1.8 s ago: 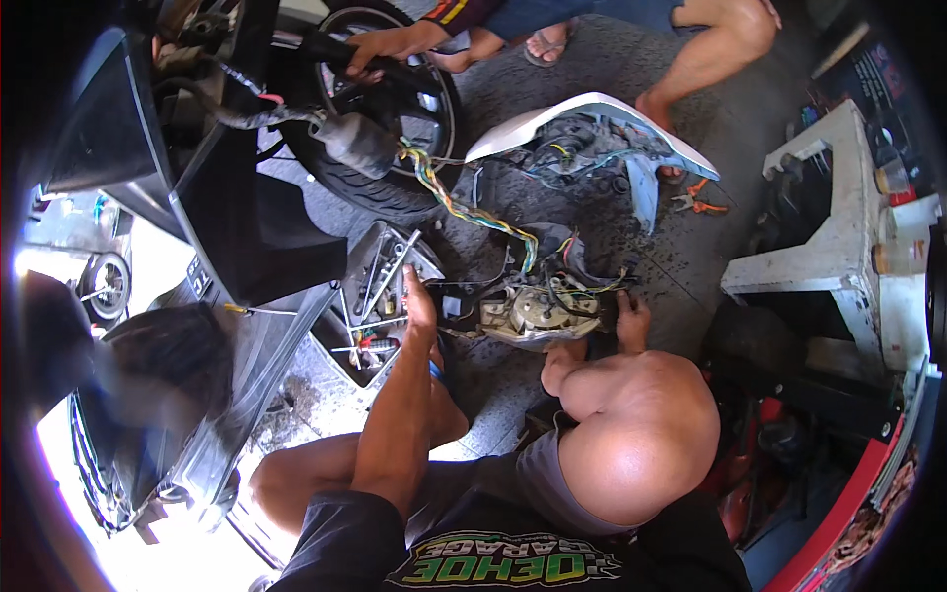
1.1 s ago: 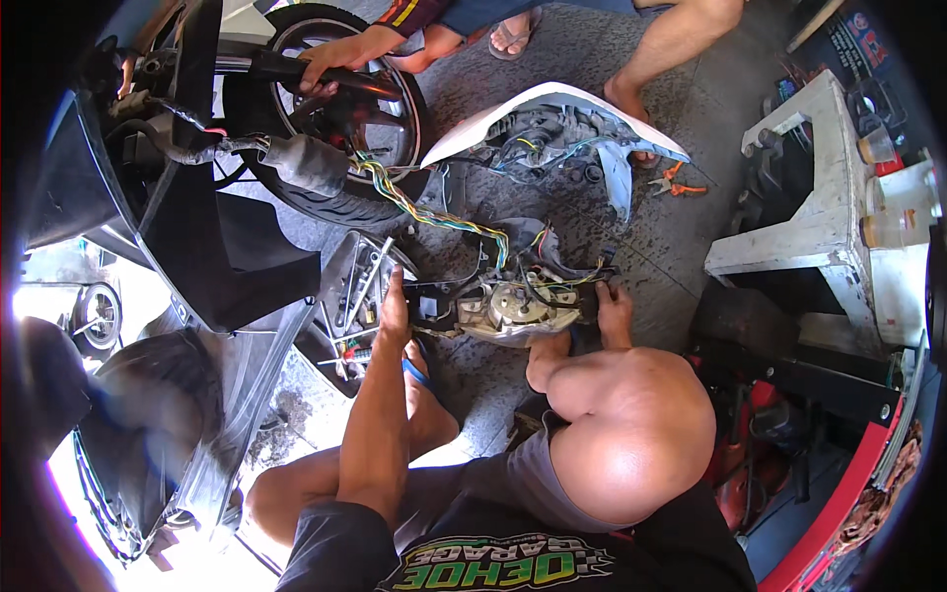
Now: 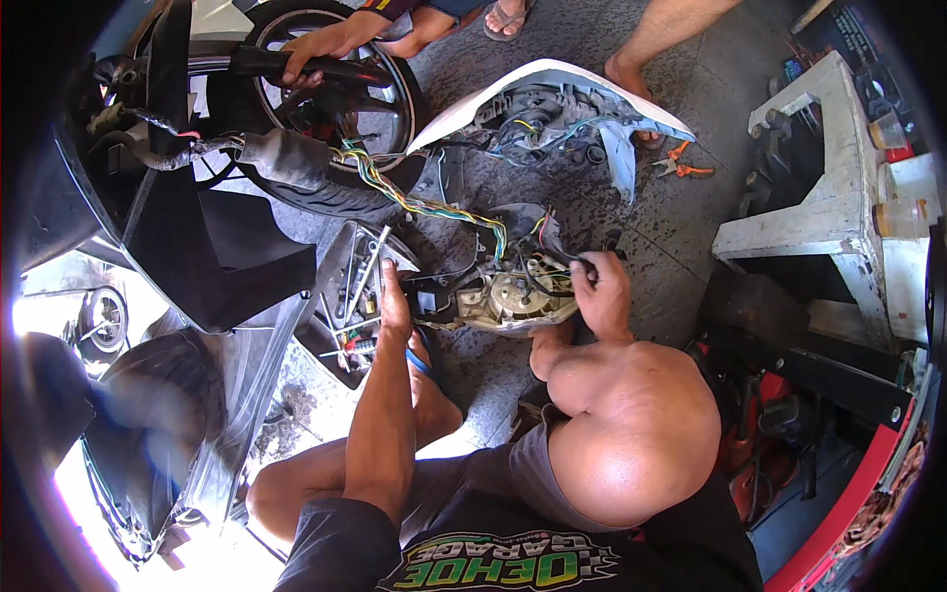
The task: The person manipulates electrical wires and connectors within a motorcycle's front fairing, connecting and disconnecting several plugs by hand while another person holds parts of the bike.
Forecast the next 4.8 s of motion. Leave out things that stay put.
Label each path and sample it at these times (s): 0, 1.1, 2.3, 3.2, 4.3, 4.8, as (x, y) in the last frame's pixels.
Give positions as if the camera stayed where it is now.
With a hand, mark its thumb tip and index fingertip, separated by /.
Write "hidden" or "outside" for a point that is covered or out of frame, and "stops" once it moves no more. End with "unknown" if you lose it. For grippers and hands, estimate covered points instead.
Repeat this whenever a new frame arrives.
right hand: (575, 267)/(583, 260) (555, 276)/(566, 257) (554, 276)/(566, 255) (555, 274)/(566, 255) (549, 274)/(559, 256) (549, 274)/(559, 257)

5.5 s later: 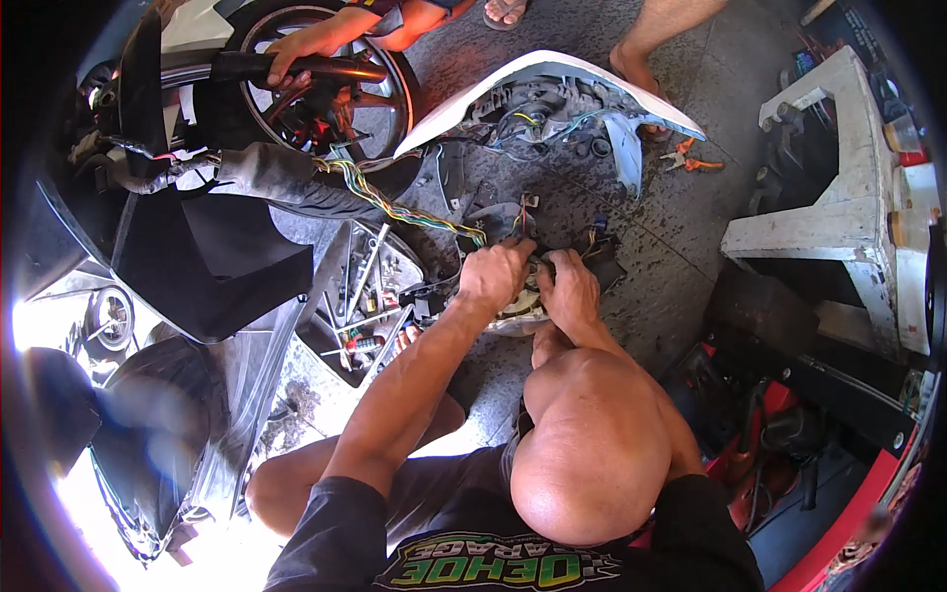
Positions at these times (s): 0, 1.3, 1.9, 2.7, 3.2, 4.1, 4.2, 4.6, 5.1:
left hand: (523, 268)/(526, 249) (516, 263)/(514, 248) (517, 263)/(514, 248) (516, 264)/(513, 248) (515, 266)/(514, 249) (514, 267)/(514, 251) (514, 267)/(514, 250) (516, 266)/(515, 251) (469, 259)/(466, 250)
right hand: (542, 267)/(552, 256) (538, 258)/(542, 249) (536, 263)/(540, 253) (531, 261)/(535, 253) (535, 261)/(540, 245) (525, 266)/(528, 253) (528, 263)/(532, 248) (530, 266)/(533, 258) (613, 230)/(631, 218)

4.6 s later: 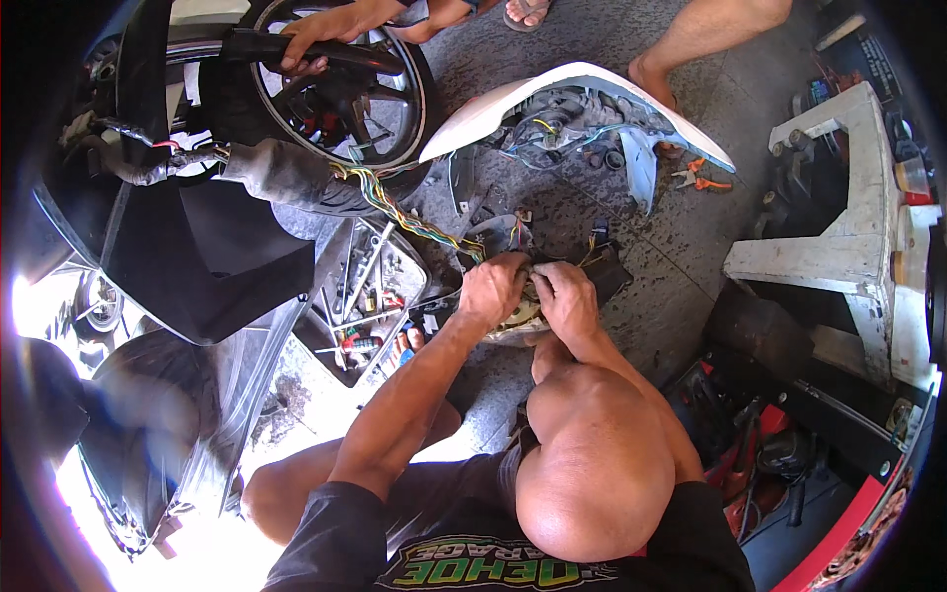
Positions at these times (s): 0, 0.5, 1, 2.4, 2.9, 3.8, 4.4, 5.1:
handlebar cover with speedometer and wiring: (522, 308) (523, 294) (509, 297) (504, 286) (509, 296) (504, 302) (529, 309) (536, 308)
left hand: (521, 275)/(521, 259) (475, 266)/(473, 256) (407, 289)/(405, 302) (400, 244)/(420, 263) (405, 255)/(427, 271) (410, 271)/(404, 281) (531, 270)/(533, 262) (539, 268)/(540, 257)
right hand: (537, 276)/(540, 268) (621, 244)/(639, 234) (607, 236)/(606, 242) (620, 268)/(606, 275) (603, 446)/(598, 411) (630, 260)/(637, 257) (555, 278)/(567, 277) (590, 166)/(579, 175)

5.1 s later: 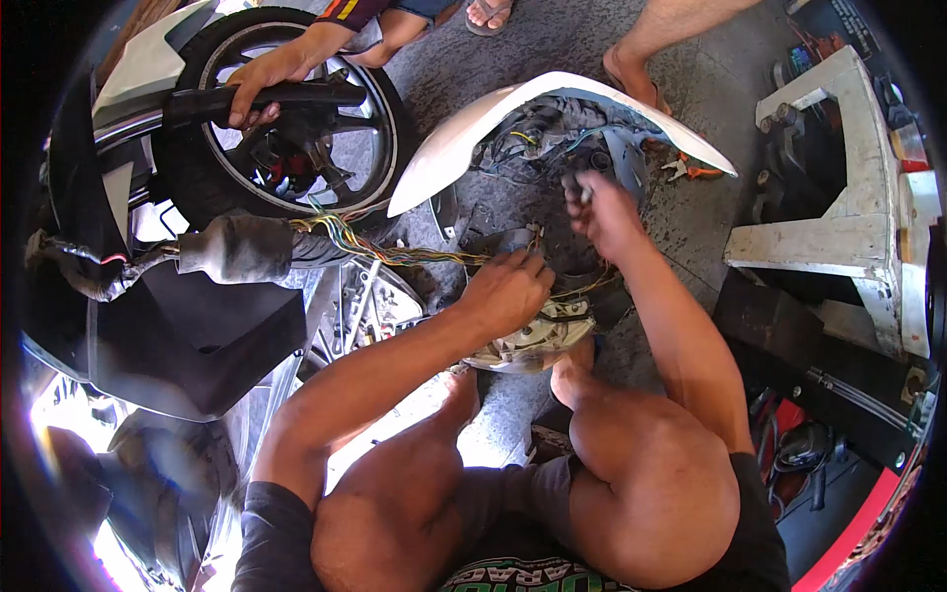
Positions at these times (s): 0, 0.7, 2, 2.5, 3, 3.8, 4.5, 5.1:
small light bulb: (577, 189) hidden (564, 160) hidden hidden hidden hidden hidden
left hand: (537, 290)/(537, 277) (503, 153)/(496, 167) (555, 173)/(548, 171) (557, 170)/(545, 164) (525, 285)/(523, 278) stops
right hand: (579, 174)/(568, 186) (533, 111)/(533, 119) (564, 160)/(567, 167) (580, 165)/(587, 174) (586, 273)/(579, 284) (556, 290)/(557, 283) stops

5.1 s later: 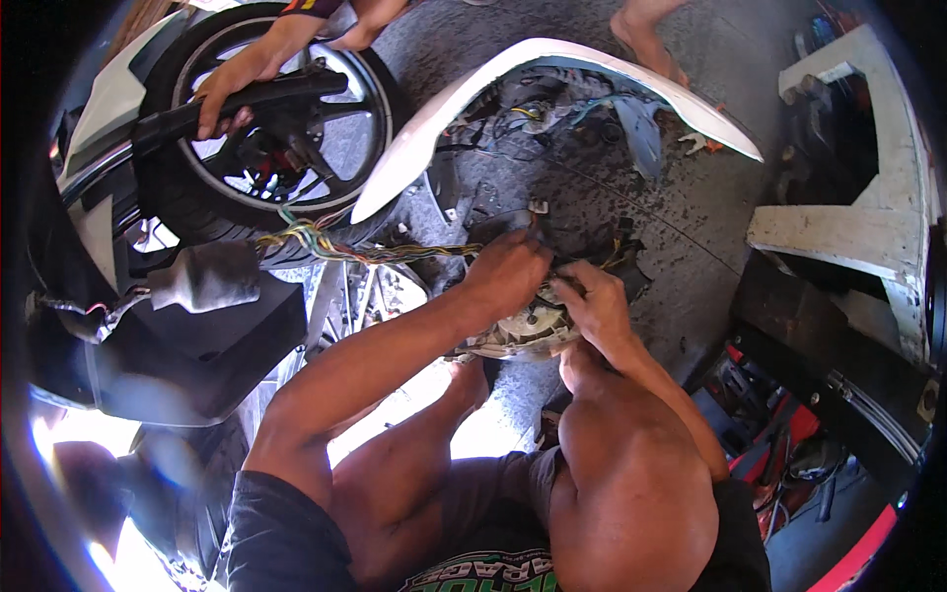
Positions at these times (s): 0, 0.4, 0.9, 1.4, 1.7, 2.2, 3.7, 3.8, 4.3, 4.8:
left hand: (533, 275)/(536, 261) (403, 307)/(403, 309) (382, 300)/(435, 306) (385, 299)/(422, 312) (390, 300)/(422, 314) (391, 302)/(417, 311) (382, 301)/(423, 305) (381, 299)/(422, 303) (421, 333)/(407, 338) (548, 111)/(542, 116)
right hand: (560, 280)/(565, 269) (666, 240)/(659, 246) (657, 236)/(647, 262) (654, 243)/(645, 255) (653, 243)/(644, 253) (653, 243)/(644, 252) (654, 244)/(644, 259) (655, 244)/(645, 259) (684, 218)/(679, 229) (609, 195)/(606, 170)

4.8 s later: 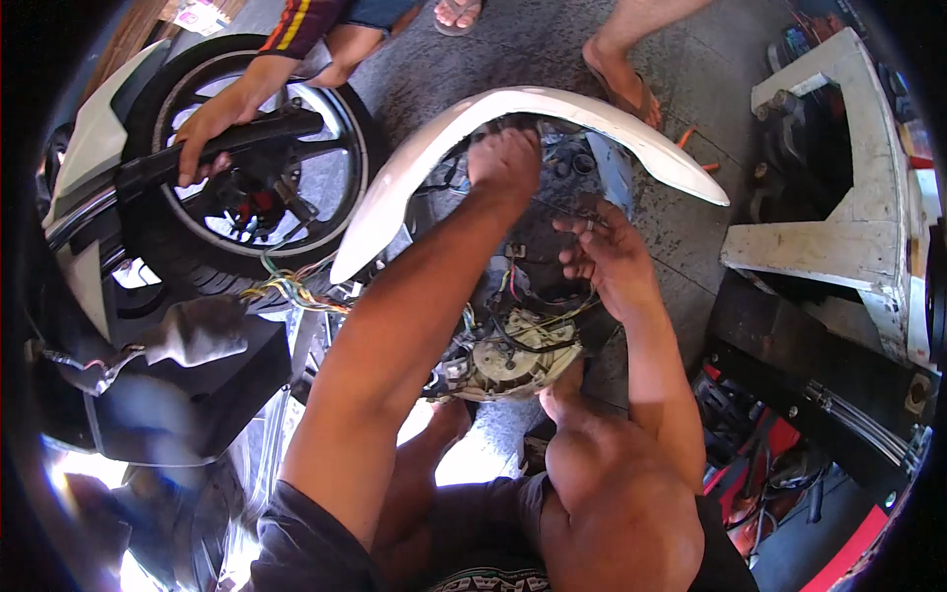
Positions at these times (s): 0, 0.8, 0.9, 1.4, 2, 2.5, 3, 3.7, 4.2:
black wired bulb socket: hidden (516, 176) (515, 178) (496, 189) (510, 189) (517, 179) hidden hidden hidden
left hand: (523, 145)/(517, 149) (512, 192)/(510, 172) (514, 194)/(512, 176) (513, 199)/(518, 185) (519, 200)/(525, 185) (515, 191)/(524, 174) (539, 223)/(541, 181) (371, 351)/(391, 350) (368, 346)/(392, 343)
right hand: (584, 230)/(580, 203) (546, 203)/(542, 189) (542, 198)/(542, 187) (541, 197)/(543, 187) (541, 197)/(544, 189) (562, 194)/(562, 188) (649, 272)/(648, 269) (629, 277)/(612, 290) (624, 276)/(605, 290)

